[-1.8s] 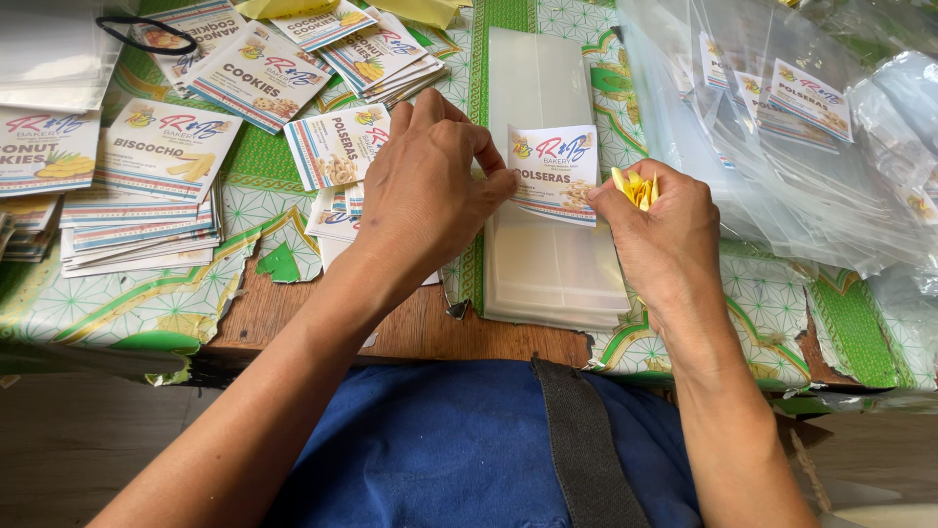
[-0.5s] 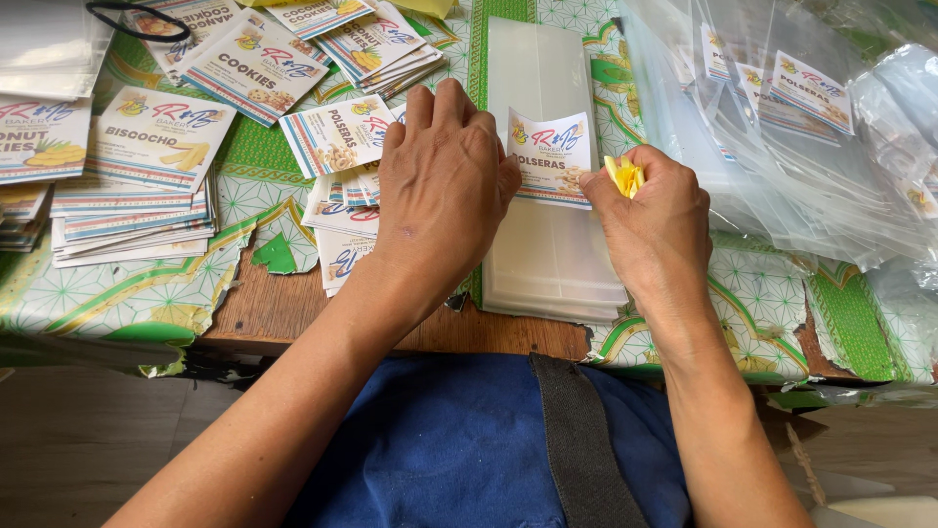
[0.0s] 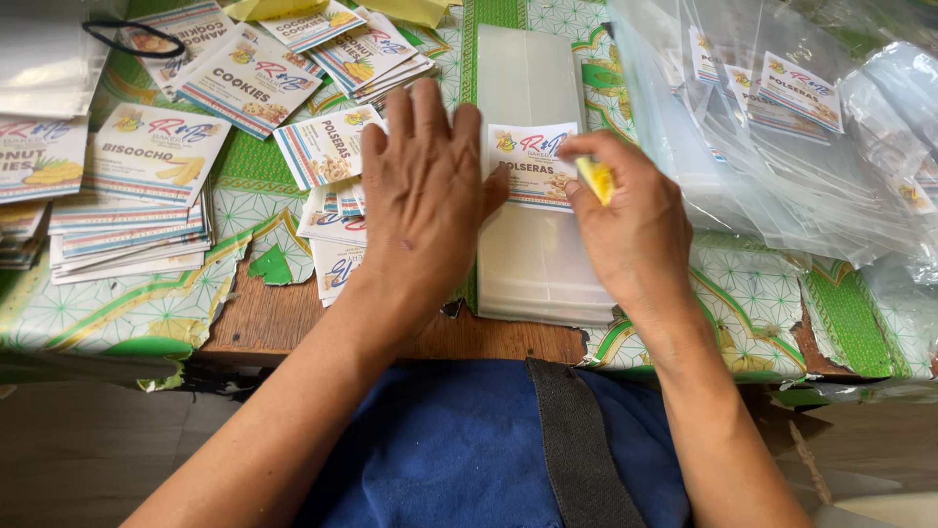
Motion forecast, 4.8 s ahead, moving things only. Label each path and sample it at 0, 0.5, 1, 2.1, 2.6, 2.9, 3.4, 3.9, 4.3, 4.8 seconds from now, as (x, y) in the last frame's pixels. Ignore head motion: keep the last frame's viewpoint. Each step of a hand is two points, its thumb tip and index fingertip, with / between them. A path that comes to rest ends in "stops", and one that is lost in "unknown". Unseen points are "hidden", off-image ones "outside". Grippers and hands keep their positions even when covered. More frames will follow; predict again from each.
Polseras sticker label: (532, 166) (531, 166) (534, 169) (545, 7) (784, 93) stops
clear plastic bag: (536, 170) (536, 170) (536, 169) (618, 28) (788, 117) stops
wad of yellow backing papers: (596, 179) (589, 181) (610, 189) (802, 182) (861, 194) (897, 201) (779, 176) (797, 182) (804, 188) (816, 194)
Polseras sticker label: (330, 145) (330, 145) (330, 145) (330, 145) (329, 155) (409, 139) (668, 86) (661, 134) (659, 152) (667, 152)
left hand: (499, 176)/(469, 130) (505, 177)/(511, 120) (522, 196)/(493, 117) (714, 228)/(703, 143) (367, 128)/(339, 79) (349, 72)/(339, 84) (632, 12)/(660, 51) (694, 48)/(661, 89) (708, 62)/(674, 84) (728, 55)/(701, 77)
right hand: (573, 185)/(577, 154) (562, 175)/(564, 124) (567, 195)/(607, 185) (761, 117)/(757, 106) (896, 143)/(894, 136) (881, 90)/(878, 86) (718, 57)/(719, 48) (725, 86)/(745, 75) (728, 100)/(739, 94) (752, 98)/(746, 92)

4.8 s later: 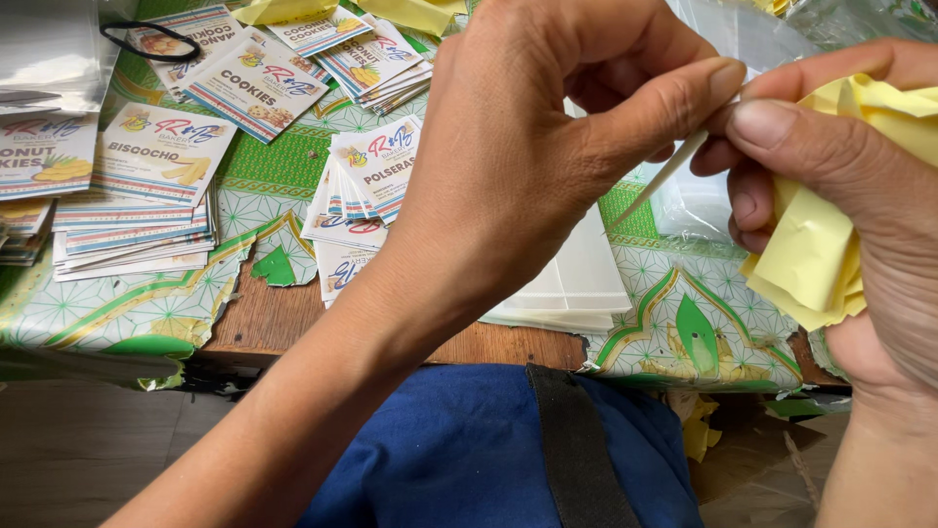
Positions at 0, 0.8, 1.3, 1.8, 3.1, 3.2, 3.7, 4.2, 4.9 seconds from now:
wad of yellow backing papers: (821, 205) (819, 203) (828, 203) (800, 193) (688, 198) (675, 204) (639, 192) (625, 190) (610, 188)
Polseras sticker label: (674, 161) (686, 170) (692, 74) (678, 78) (590, 79) (571, 110) (550, 153) (543, 161) (539, 174)
left hand: (735, 69)/(708, 90) (746, 77)/(715, 102) outside/(658, 27) outside/(613, 15) (512, 59)/(507, 128) (517, 87)/(509, 148) (510, 160)/(488, 170) (501, 165)/(482, 166) (510, 185)/(485, 163)
right hand: (758, 110)/(753, 104) (761, 122)/(761, 113) (819, 96)/(832, 118) (858, 106)/(863, 54) (629, 142)/(632, 162) (614, 157)/(620, 173) (588, 180)/(595, 195) (581, 183)/(592, 197) (570, 190)/(587, 200)

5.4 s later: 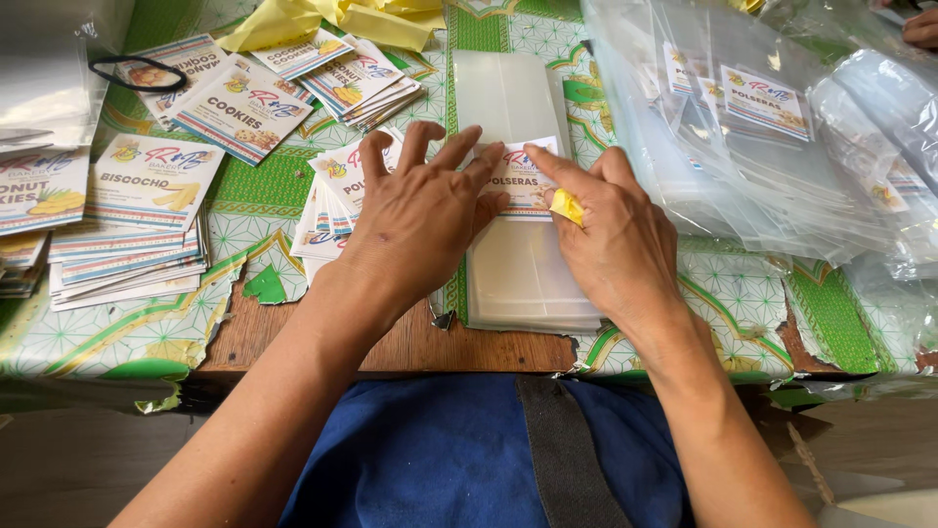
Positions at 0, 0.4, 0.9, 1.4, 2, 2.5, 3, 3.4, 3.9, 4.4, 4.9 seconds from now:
wad of yellow backing papers: (569, 205) (571, 208) (608, 201) (625, 200) (728, 199) (924, 232) (896, 225) (820, 166) (807, 157) (719, 182) (669, 193)
Polseras sticker label: (520, 179) (521, 187) (534, 188) (533, 186) (593, 81) outside (779, 104) stops
clear plastic bag: (519, 188) (519, 188) (519, 188) (534, 194) (589, 87) (878, 63) (784, 129) stops
Polseras sticker label: (343, 173) (343, 173) (343, 173) (343, 173) (343, 173) (343, 173) (343, 173) (401, 185) (381, 203) (390, 182) (397, 186)
left hand: (502, 199)/(496, 145) (512, 209)/(470, 132) (518, 207)/(478, 131) (573, 347)/(579, 236) (562, 104)/(584, 82) (539, 97)/(535, 28) (335, 144)/(323, 103) (428, 241)/(427, 134) (405, 259)/(426, 192) (404, 240)/(403, 161) (403, 197)/(411, 175)
right hand: (553, 204)/(537, 154) (536, 200)/(564, 150) (579, 211)/(591, 165) (582, 204)/(586, 186) (715, 76)/(661, 119) (920, 135)/(915, 99) (914, 117)/(879, 97) (765, 84)/(773, 99) (725, 83)/(722, 101) (635, 131)/(633, 140) (588, 161)/(590, 161)

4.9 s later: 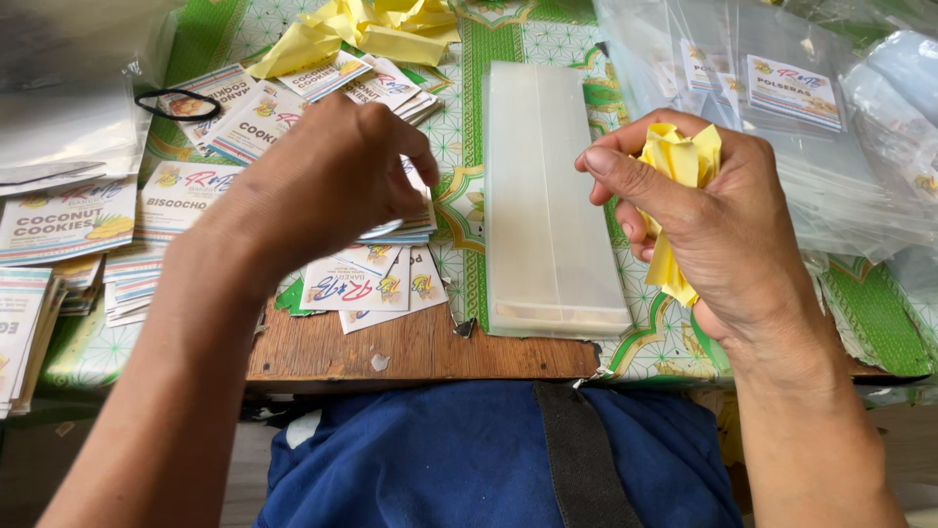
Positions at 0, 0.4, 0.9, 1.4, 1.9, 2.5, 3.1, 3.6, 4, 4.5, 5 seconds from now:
wad of yellow backing papers: (677, 188) (679, 195) (660, 204) (679, 200) (656, 212) (721, 218) (698, 200) (708, 191) (714, 184) (736, 170) (766, 158)
Polseras sticker label: (407, 198) (412, 206) (407, 198) (402, 190) (428, 62) (604, 164) (607, 139) (614, 136) (614, 145) (605, 176) (626, 183)
left hand: (419, 207)/(426, 185) (422, 245)/(426, 209) (423, 209)/(426, 204) (419, 212)/(417, 195) (426, 65)/(429, 60) (578, 149)/(578, 140) (588, 128)/(585, 122) (563, 96)/(591, 133) (585, 101)/(603, 132) (618, 99)/(614, 113) (636, 89)/(637, 104)
right hand: (594, 161)/(597, 161) (597, 171)/(598, 169) (579, 185)/(579, 180) (597, 176)/(597, 173) (600, 155)/(575, 167) (807, 55)/(727, 171) (615, 152)/(612, 139) (629, 141)/(620, 140) (627, 129)/(624, 132) (624, 126)/(636, 120) (646, 123)/(668, 102)

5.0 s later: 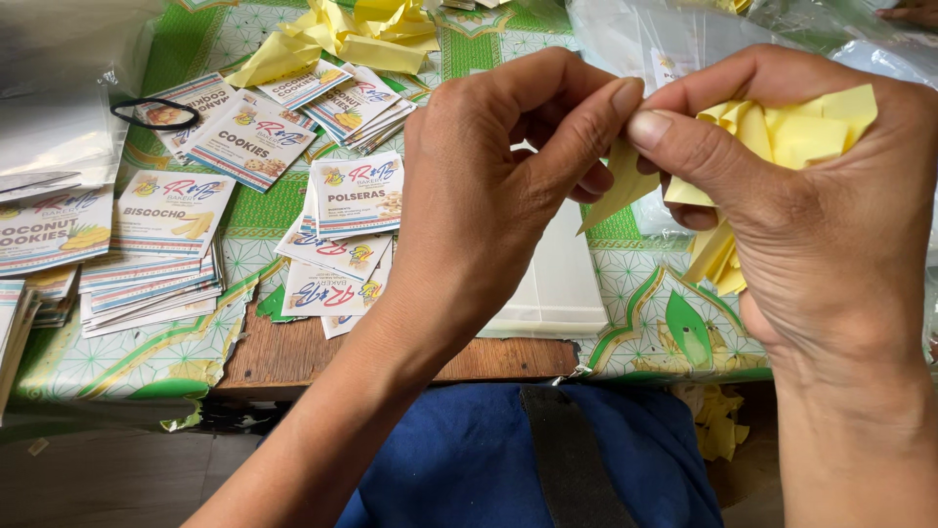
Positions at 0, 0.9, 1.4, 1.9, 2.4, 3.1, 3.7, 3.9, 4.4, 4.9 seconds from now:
wad of yellow backing papers: (755, 158) (711, 173) (814, 167) (650, 212) (663, 212) (623, 185) (614, 190) (615, 189) (609, 196) (590, 208)
Polseras sticker label: (621, 179) (607, 74) (543, 42) (571, 103) (558, 122) (534, 165) (532, 176) stops
left hand: (630, 89)/(630, 105) (581, 46)/(583, 71) (460, 29)/(475, 61) (556, 143)/(537, 129) (590, 187)/(560, 170) (500, 152)/(481, 152) (500, 166)/(479, 161) (499, 170)/(478, 162) (496, 180)/(474, 124) (511, 198)/(497, 140)
right hand: (640, 123)/(660, 103) (673, 96)/(678, 112) (863, 70)/(885, 49) (603, 134)/(609, 179) (602, 159)/(605, 175) (577, 184)/(586, 195) (577, 191)/(586, 207) (574, 191)/(587, 209) (572, 203)/(589, 210) (564, 201)/(566, 155)

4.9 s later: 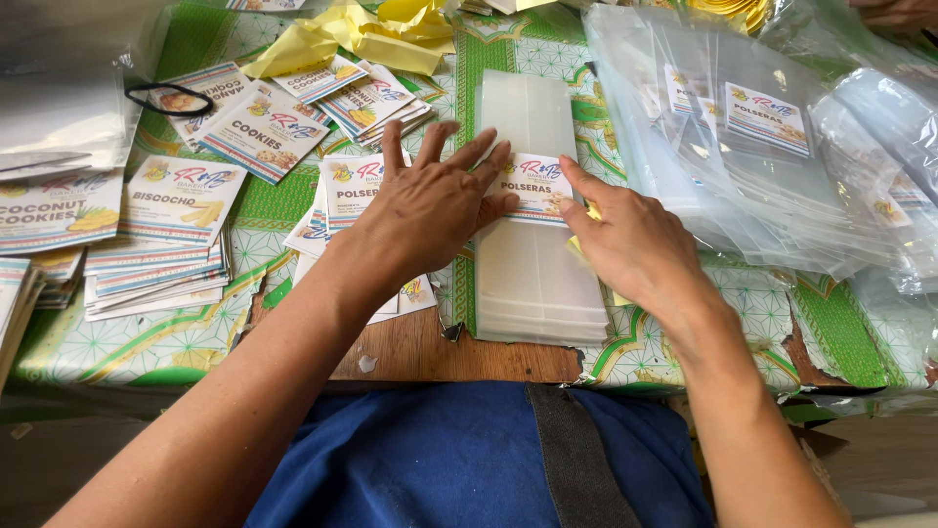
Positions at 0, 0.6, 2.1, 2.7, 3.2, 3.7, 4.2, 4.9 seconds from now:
wad of yellow backing papers: (589, 216) (625, 240) (884, 199) (900, 186) (875, 227) (752, 190) (758, 179) (760, 176)
Polseras sticker label: (533, 189) (525, 186) (788, 12) (708, 87) stops
clear plastic bag: (535, 202) (532, 205) (804, 85) (740, 123) (740, 123) hidden hidden hidden
Polseras sticker label: (355, 191) (355, 191) hidden (383, 188) outside (636, 122) (606, 158) (610, 189)
left hand: (513, 203)/(500, 147) (561, 294)/(553, 213) (521, 161)/(522, 115) (399, 225)/(386, 183) (328, 12)/outside (585, 88)/(620, 137) (621, 99)/(616, 130) (635, 120)/(618, 144)
right hand: (565, 208)/(567, 163) (591, 232)/(592, 192) (891, 102)/(860, 90) (901, 122)/(887, 122) (837, 86)/(840, 94) (658, 119)/(663, 114) (640, 128)/(652, 121) (654, 145)/(670, 138)

